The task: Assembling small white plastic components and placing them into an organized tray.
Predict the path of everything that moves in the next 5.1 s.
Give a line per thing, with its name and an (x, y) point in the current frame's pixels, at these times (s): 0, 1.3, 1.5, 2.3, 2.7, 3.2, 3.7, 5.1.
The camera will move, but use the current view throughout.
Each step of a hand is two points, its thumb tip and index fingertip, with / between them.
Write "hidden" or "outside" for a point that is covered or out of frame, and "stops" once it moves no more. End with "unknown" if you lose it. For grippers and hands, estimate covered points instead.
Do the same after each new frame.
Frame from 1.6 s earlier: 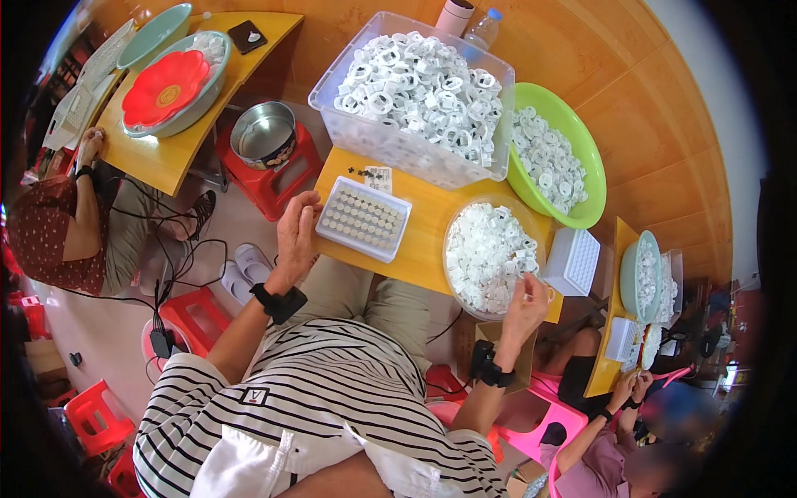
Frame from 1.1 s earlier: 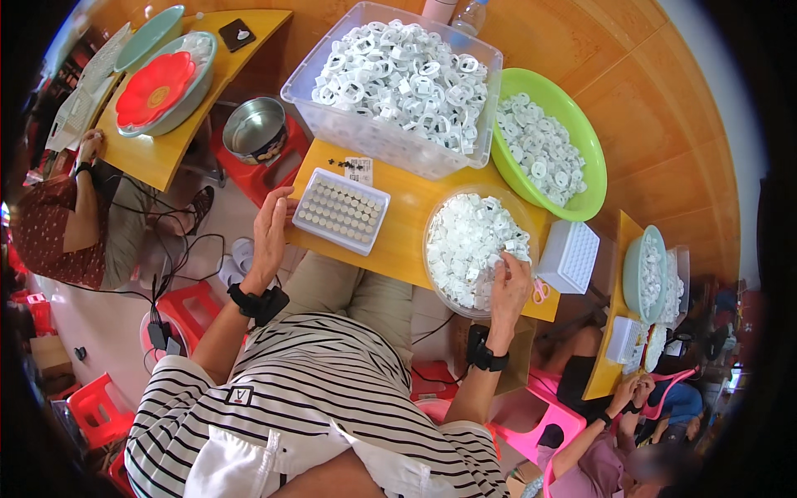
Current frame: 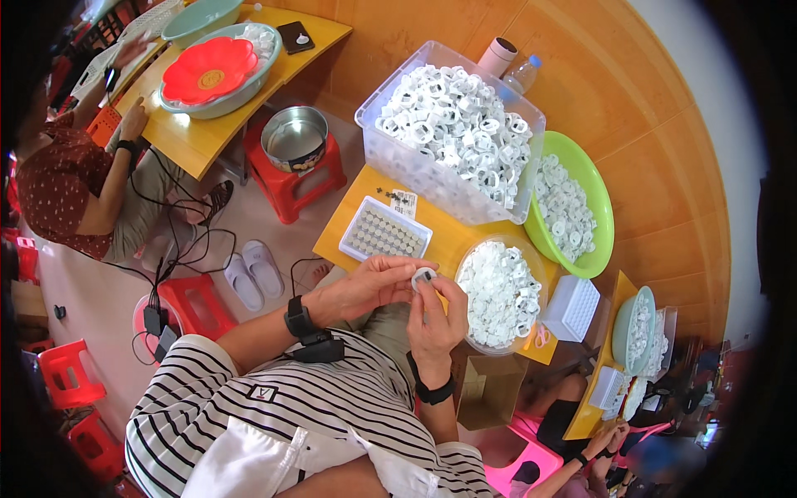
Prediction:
round white plastic housing: (423, 279) (374, 270) (355, 251) (385, 271) (396, 279) (398, 286) (399, 285) (383, 268)
left hand: (411, 266)/(431, 265) (361, 261)/(380, 260) (342, 240)/(363, 238) (373, 260)/(388, 257) (384, 271)/(399, 266) (391, 281)/(404, 276) (392, 279)/(405, 277) (371, 257)/(387, 257)
right hand: (422, 292)/(423, 283) (424, 293)/(435, 269) (419, 281)/(423, 274) (416, 283)/(421, 276) (406, 291)/(410, 282) (407, 292)/(408, 284) (410, 293)/(413, 287) (402, 266)/(404, 263)

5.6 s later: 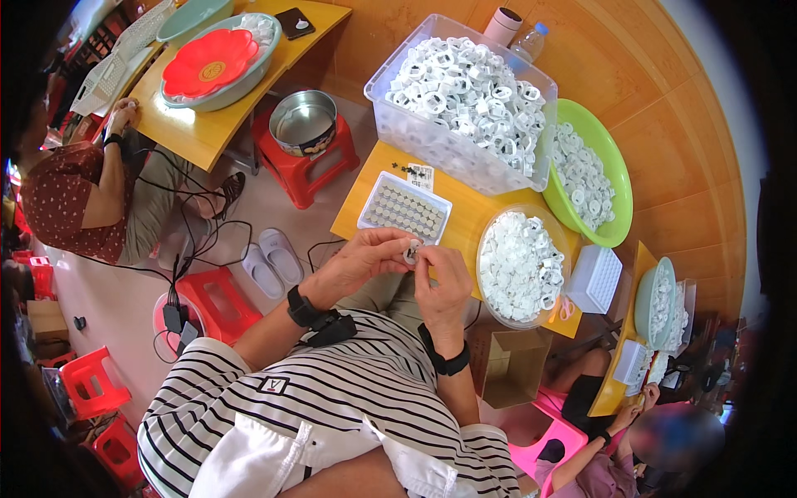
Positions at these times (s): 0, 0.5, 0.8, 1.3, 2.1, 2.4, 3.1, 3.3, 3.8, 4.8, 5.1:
round white plastic housing: (412, 251) (417, 259) (418, 259) (433, 267) (423, 250) (423, 256) (430, 261) (441, 264) (436, 264) (445, 265) (444, 266)
small white plastic cover: hidden hidden hidden hidden hidden hidden (503, 273) (487, 273) (438, 264) (446, 263) (445, 264)
left hand: (403, 240)/(417, 240) (412, 246)/(425, 247) (416, 245)/(427, 249) (433, 256)/(443, 257) (415, 234)/(431, 240) (417, 241)/(430, 247) (423, 246)/(435, 249) (435, 249)/(447, 252) (429, 249)/(443, 252) (446, 263)/(453, 260) (444, 262)/(450, 261)
right hand: (424, 257)/(425, 250) (427, 263)/(431, 253) (427, 263)/(429, 254) (438, 264)/(445, 263) (496, 282)/(501, 273) (498, 283)/(505, 269) (503, 277)/(506, 273) (489, 279)/(495, 271) (447, 269)/(452, 261) stops

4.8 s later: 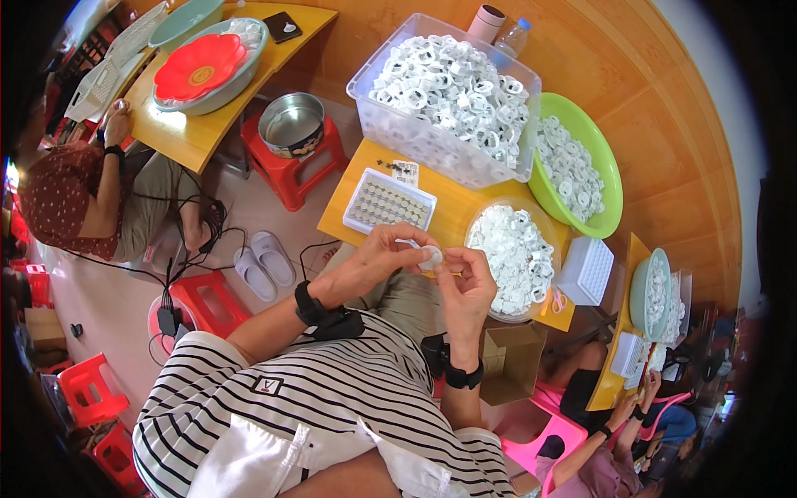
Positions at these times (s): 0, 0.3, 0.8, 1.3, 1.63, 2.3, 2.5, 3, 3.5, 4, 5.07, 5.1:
round white plastic housing: (430, 258) (429, 259) (430, 254) (437, 249) (438, 254) (432, 244) (443, 245) (424, 243) hidden hidden hidden hidden
left hand: (430, 256)/(438, 253) (428, 255)/(435, 254) (429, 257)/(434, 247) (428, 258)/(439, 240) (425, 263)/(443, 246) (420, 247)/(432, 235) (434, 250)/(440, 238) (419, 244)/(423, 235) (404, 227)/(407, 216) (379, 213)/(384, 211) (436, 242)/(452, 240) (440, 243)/(456, 240)
right hand: (437, 264)/(443, 256) (435, 263)/(439, 257) (437, 255)/(442, 254) (439, 255)/(450, 239) (440, 259)/(447, 242) (435, 253)/(443, 242) (444, 257)/(451, 249) (427, 251)/(432, 244) (585, 182)/(588, 172) (540, 269)/(545, 261) (478, 274)/(485, 263) (472, 273)/(478, 262)

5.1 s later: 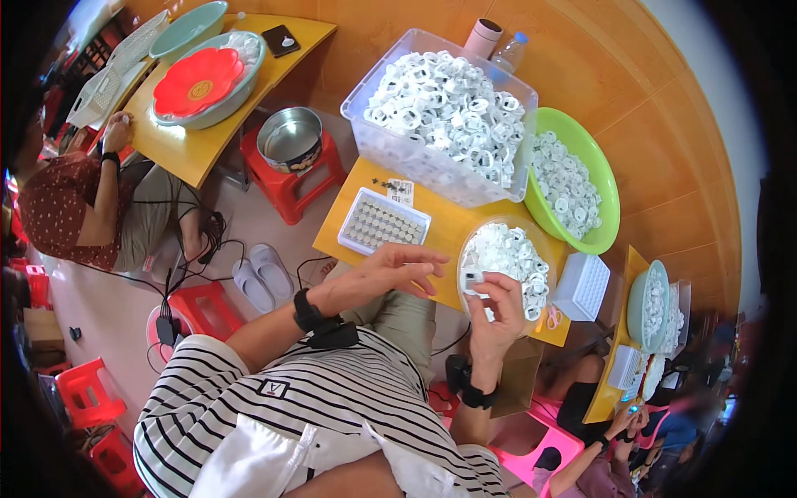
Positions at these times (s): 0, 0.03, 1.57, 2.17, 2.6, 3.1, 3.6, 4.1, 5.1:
round white plastic housing: (471, 280) (467, 282) (366, 247) (388, 254) (397, 261) (391, 270) (374, 248) (380, 254) (386, 260)
left hand: (430, 265)/(447, 262) (434, 266)/(451, 262) (352, 238)/(363, 233) (374, 246)/(386, 241) (388, 254)/(397, 248) (385, 258)/(393, 256) (362, 241)/(372, 240) (369, 245)/(378, 244) (375, 250)/(385, 250)
right hand: (472, 295)/(478, 285) (466, 295)/(471, 284) (417, 253)/(424, 252) (416, 257)/(424, 253) (407, 268)/(410, 261) (401, 275)/(401, 264) (423, 252)/(427, 248) (418, 245)/(425, 244) (395, 265)/(396, 259)

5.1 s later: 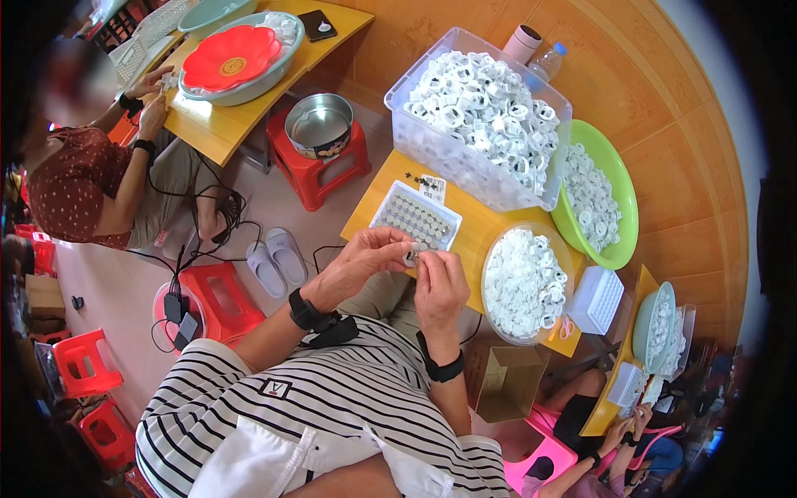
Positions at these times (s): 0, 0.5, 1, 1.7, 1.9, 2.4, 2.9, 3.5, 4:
round white plastic housing: (413, 254) (418, 260) (423, 270) (418, 261) (417, 268) (415, 269) (425, 269) stops
small white plastic cover: hidden hidden hidden (505, 282) (505, 283) (514, 279) (448, 274) (428, 274) (432, 270)
left hand: (404, 243)/(413, 244) (416, 252)/(423, 253) (425, 258)/(430, 259) (413, 247)/(420, 251) (411, 253)/(420, 256) (411, 256)/(420, 259) (418, 254)/(428, 257) (422, 257)/(434, 260) (429, 268)/(438, 265)
right hand: (422, 260)/(425, 254) (426, 265)/(429, 259) (427, 268)/(433, 264) (510, 288)/(514, 280) (510, 288)/(515, 280) (513, 287)/(515, 274) (456, 278)/(455, 267) (436, 277)/(437, 269) (438, 277)/(440, 269)

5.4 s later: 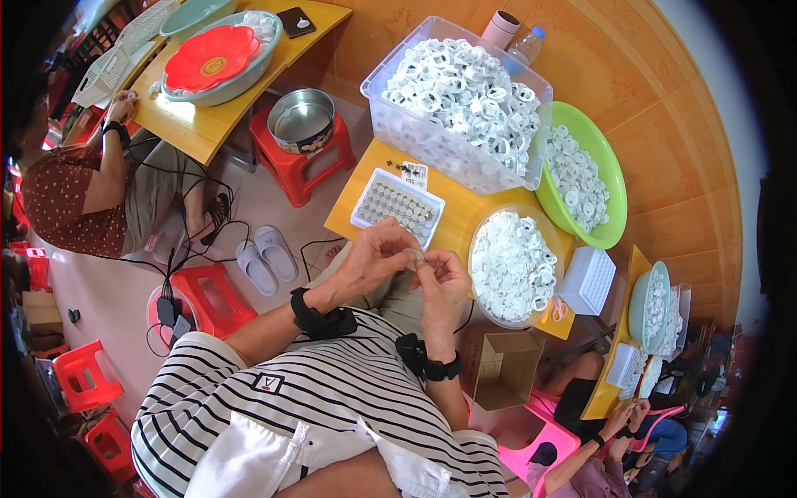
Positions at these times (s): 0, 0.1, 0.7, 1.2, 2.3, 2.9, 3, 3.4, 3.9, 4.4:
round white plastic housing: (415, 259) (415, 259) (408, 254) (414, 257) (418, 256) (424, 249) (421, 246) (430, 243) (438, 242) (430, 237)
left hand: (415, 259)/(418, 255) (415, 258)/(418, 253) (408, 253)/(412, 250) (414, 260)/(423, 252) (413, 256)/(421, 246) (416, 257)/(425, 242) (412, 252)/(423, 237) (416, 250)/(431, 237) (418, 254)/(435, 241) (421, 238)/(428, 226)
right hand: (419, 259)/(423, 256) (419, 258)/(422, 255) (411, 257)/(418, 256) (422, 259)/(427, 255) (421, 257)/(427, 254) (428, 253)/(433, 249) (424, 251)/(431, 243) (429, 249)/(440, 235) stops

